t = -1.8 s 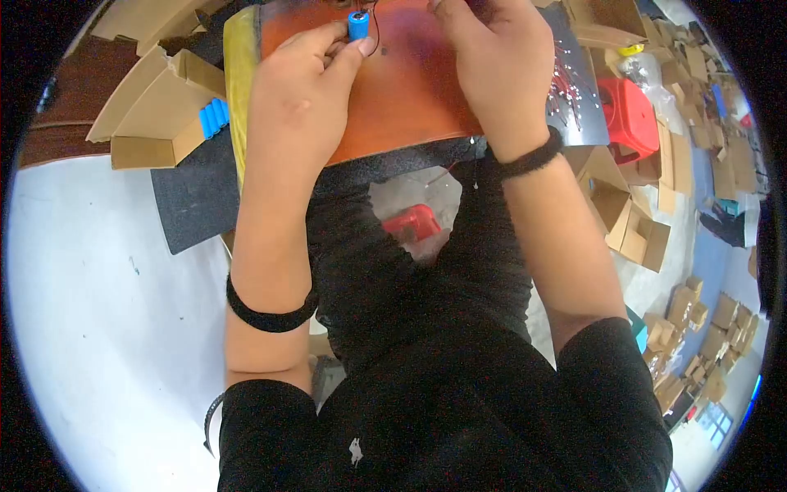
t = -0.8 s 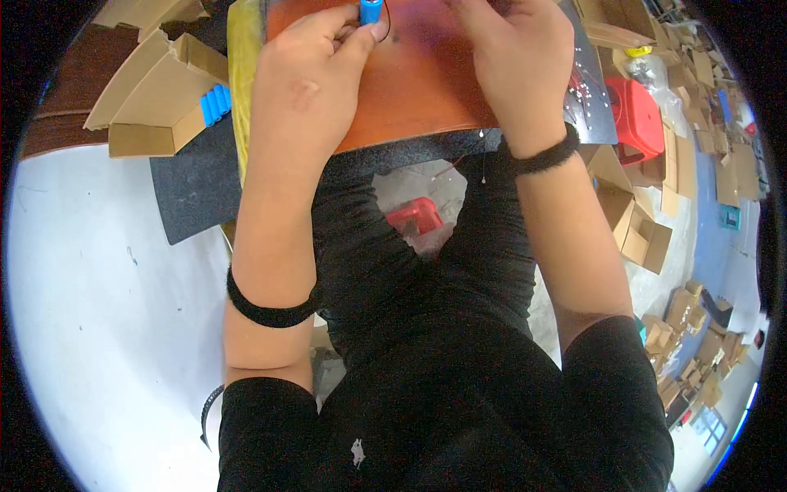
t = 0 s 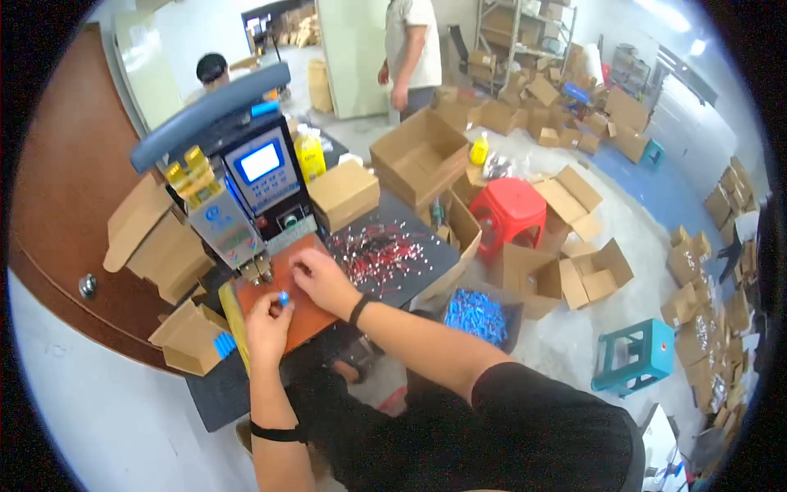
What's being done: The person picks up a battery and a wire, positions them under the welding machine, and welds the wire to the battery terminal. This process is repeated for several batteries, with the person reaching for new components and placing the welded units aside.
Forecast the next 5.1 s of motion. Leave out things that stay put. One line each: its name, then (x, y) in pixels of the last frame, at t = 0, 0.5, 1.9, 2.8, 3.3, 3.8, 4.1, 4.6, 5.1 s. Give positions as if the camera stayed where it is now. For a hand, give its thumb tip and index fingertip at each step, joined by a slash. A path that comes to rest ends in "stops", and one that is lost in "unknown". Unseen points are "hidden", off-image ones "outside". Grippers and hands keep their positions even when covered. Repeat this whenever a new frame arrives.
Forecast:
blue cylindrical battery: (283, 299) (405, 267) hidden hidden hidden hidden hidden hidden hidden
red and black connector wire: (342, 261) (402, 232) hidden hidden hidden hidden hidden hidden hidden
blue cylindrical battery: hidden hidden hidden (185, 357) (243, 319) (298, 306) (293, 281) (295, 317) (283, 345)
red and black connector wire: hidden hidden hidden hidden (344, 239) (320, 284) (311, 263) (312, 299) hidden
left hand: (288, 305)/(279, 299) (293, 298)/(286, 295) (207, 347)/(201, 342) (188, 355)/(179, 351) (249, 321)/(235, 305) (316, 303)/(310, 298) (310, 276)/(305, 273) (312, 313)/(304, 307) (301, 345)/(292, 342)
right hand: (296, 270)/(294, 265) (410, 220)/(405, 214) (477, 316)/(475, 305) (391, 218)/(393, 214) (351, 241)/(348, 239) (332, 276)/(327, 276) (320, 257)/(314, 256) (321, 293)/(316, 285) (315, 316)/(311, 306)

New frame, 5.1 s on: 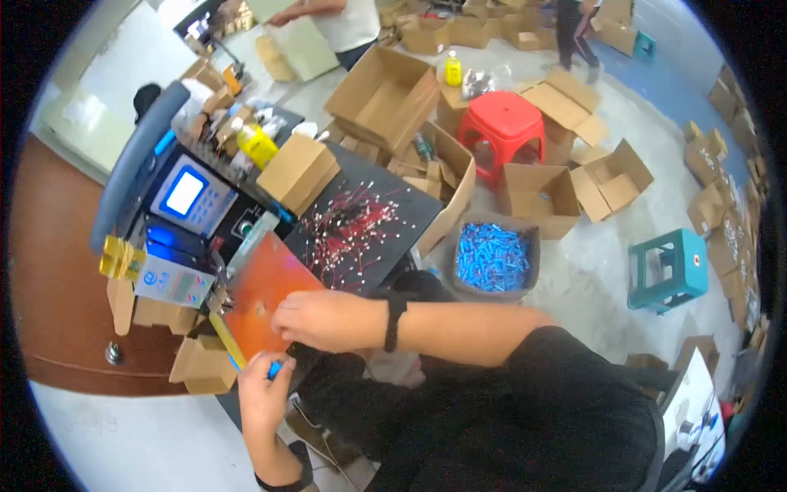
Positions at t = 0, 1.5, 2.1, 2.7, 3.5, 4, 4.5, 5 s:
blue cylindrical battery: (274, 369) (256, 298) (262, 317) (254, 299) (252, 299) (424, 239) hidden hidden
red and black connector wire: hidden (262, 274) (275, 293) (253, 293) (250, 290) hidden hidden hidden
blue cylindrical battery: hidden hidden hidden hidden hidden hidden (230, 359) (224, 385)
left hand: (290, 364)/(281, 362) (264, 306)/(254, 300) (267, 324)/(259, 309) (259, 308)/(256, 302) (261, 307)/(256, 304) (233, 366)/(225, 356) (233, 362)/(224, 355) (231, 384)/(224, 383)
right hand: (290, 339)/(284, 329) (270, 254)/(269, 251) (276, 279)/(277, 276) (251, 283)/(245, 266) (252, 282)/(243, 269) (422, 214)/(418, 199) (387, 209)/(390, 201) (347, 183)/(348, 180)

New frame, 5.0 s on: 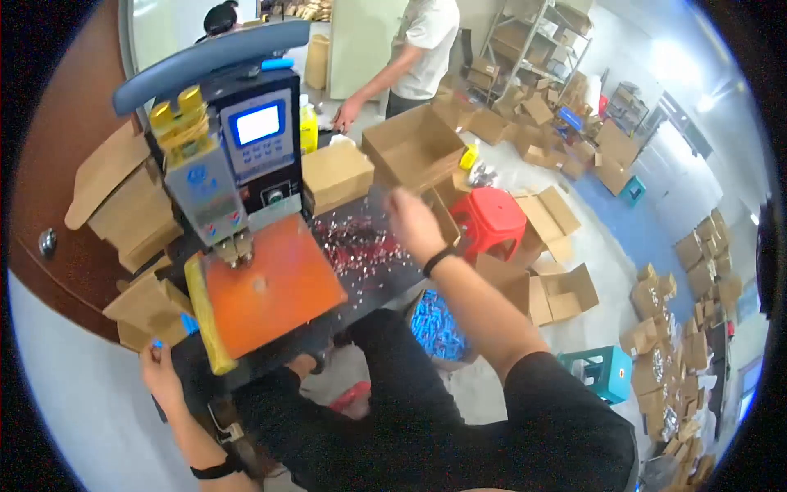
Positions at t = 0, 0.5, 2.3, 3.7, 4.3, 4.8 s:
blue cylindrical battery: (156, 344) (247, 288) (255, 275) stops
red and black connector wire: hidden (326, 239) (292, 258) (298, 261) stops
left hand: (164, 347)/(156, 343) (251, 299)/(240, 285) (262, 285)/(249, 271) stops
right hand: (393, 206)/(394, 203) (345, 236)/(344, 231) (313, 248)/(311, 229) (329, 252)/(327, 231) (329, 254)/(328, 230) (316, 249)/(315, 226)

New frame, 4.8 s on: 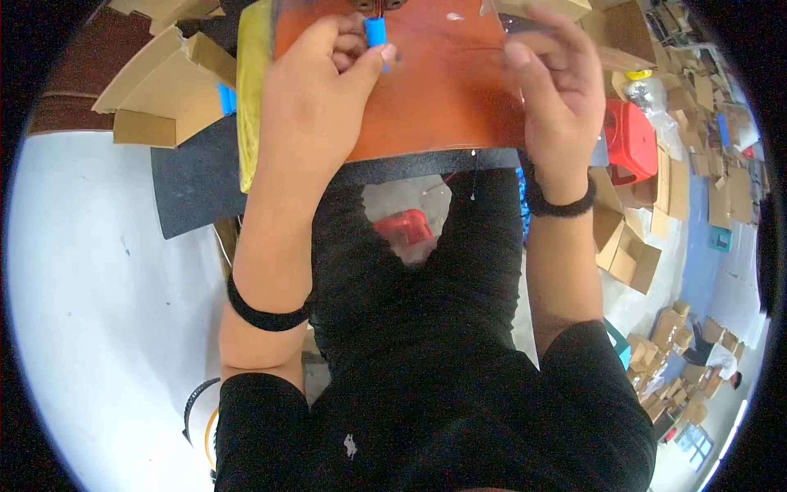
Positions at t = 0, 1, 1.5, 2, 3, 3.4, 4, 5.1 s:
blue cylindrical battery: (376, 36) (371, 35) (377, 34) (407, 43) hidden hidden hidden hidden
red and black connector wire: (477, 48) (412, 33) (410, 33) (445, 39) hidden hidden hidden hidden
blue cylindrical battery: hidden hidden hidden hidden (218, 94) (196, 114) (354, 57) (382, 31)
red and black connector wire: hidden hidden hidden hidden hidden hidden (485, 58) (426, 32)
left hand: (389, 54)/(366, 39) (378, 53)/(362, 41) (387, 49)/(360, 38) (408, 60)/(381, 43) (215, 98)/(216, 86) (195, 116)/(191, 106) (361, 75)/(349, 49) (390, 45)/(373, 25)
right hand: (523, 53)/(534, 20) (440, 31)/outside (454, 30)/outside (465, 38)/outside (563, 85)/(563, 72) (581, 60)/(582, 55) (504, 75)/(508, 63) (456, 45)/(471, 41)

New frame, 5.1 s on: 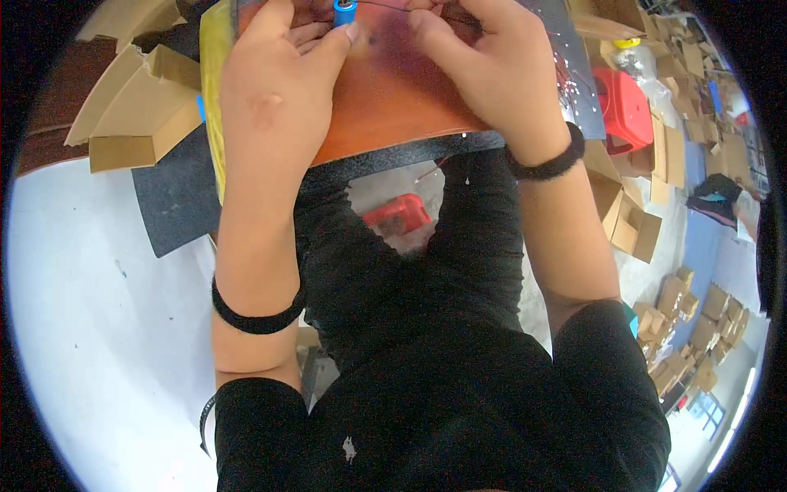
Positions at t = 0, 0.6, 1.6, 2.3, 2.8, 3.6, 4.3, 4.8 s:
blue cylindrical battery: (344, 14) (344, 12) (348, 10) (339, 10) (450, 38) hidden hidden hidden
red and black connector wire: (391, 7) (428, 5) (382, 6) (373, 19) hidden hidden hidden hidden
blue cylindrical battery: hidden hidden hidden hidden hidden (194, 105) (152, 174) (170, 186)
left hand: (355, 27)/(335, 8) (353, 28)/(332, 7) (360, 29)/(336, 20) (353, 30)/(324, 21) (355, 64)/(335, 46) (193, 109)/(189, 115) (163, 178)/(153, 172) (190, 190)/(168, 176)
right hand: (427, 17)/(444, 11) (474, 18)/outside outside outside (522, 2)/outside (571, 81)/(572, 75) (610, 28)/(610, 27) (531, 11)/(527, 8)

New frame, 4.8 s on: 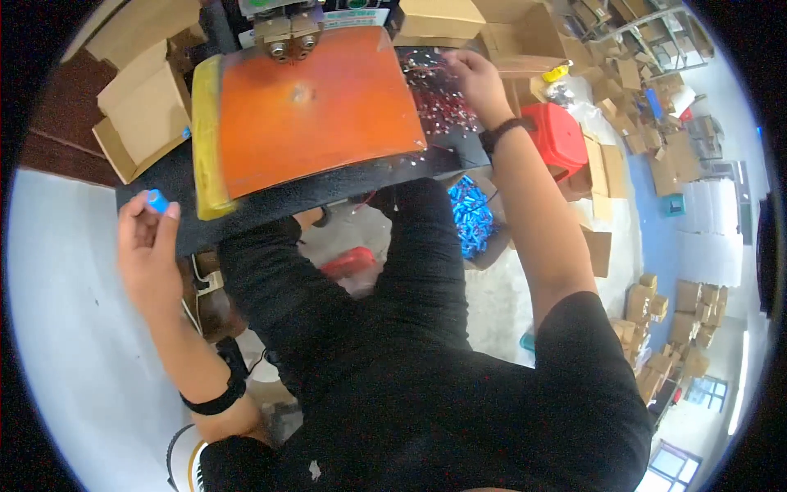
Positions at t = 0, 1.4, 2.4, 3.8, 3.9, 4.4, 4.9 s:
blue cylindrical battery: (157, 202) (185, 225) (266, 220) (404, 274) (392, 270) (361, 239) (293, 123)
red and black connector wire: hidden hidden (428, 90) (361, 215) (352, 233) (311, 211) (433, 118)
left hand: (174, 208)/(156, 193) (200, 235)/(182, 219) (275, 234)/(261, 213) (416, 305)/(419, 274) (395, 283)/(394, 257) (372, 247)/(364, 222) (293, 141)/(282, 116)
right hand: (458, 59)/(455, 57) (471, 51)/(471, 42) (434, 88)/(435, 79) (448, 249)/(423, 214) (405, 251)/(377, 236) (373, 263)/(357, 228) (479, 110)/(459, 112)

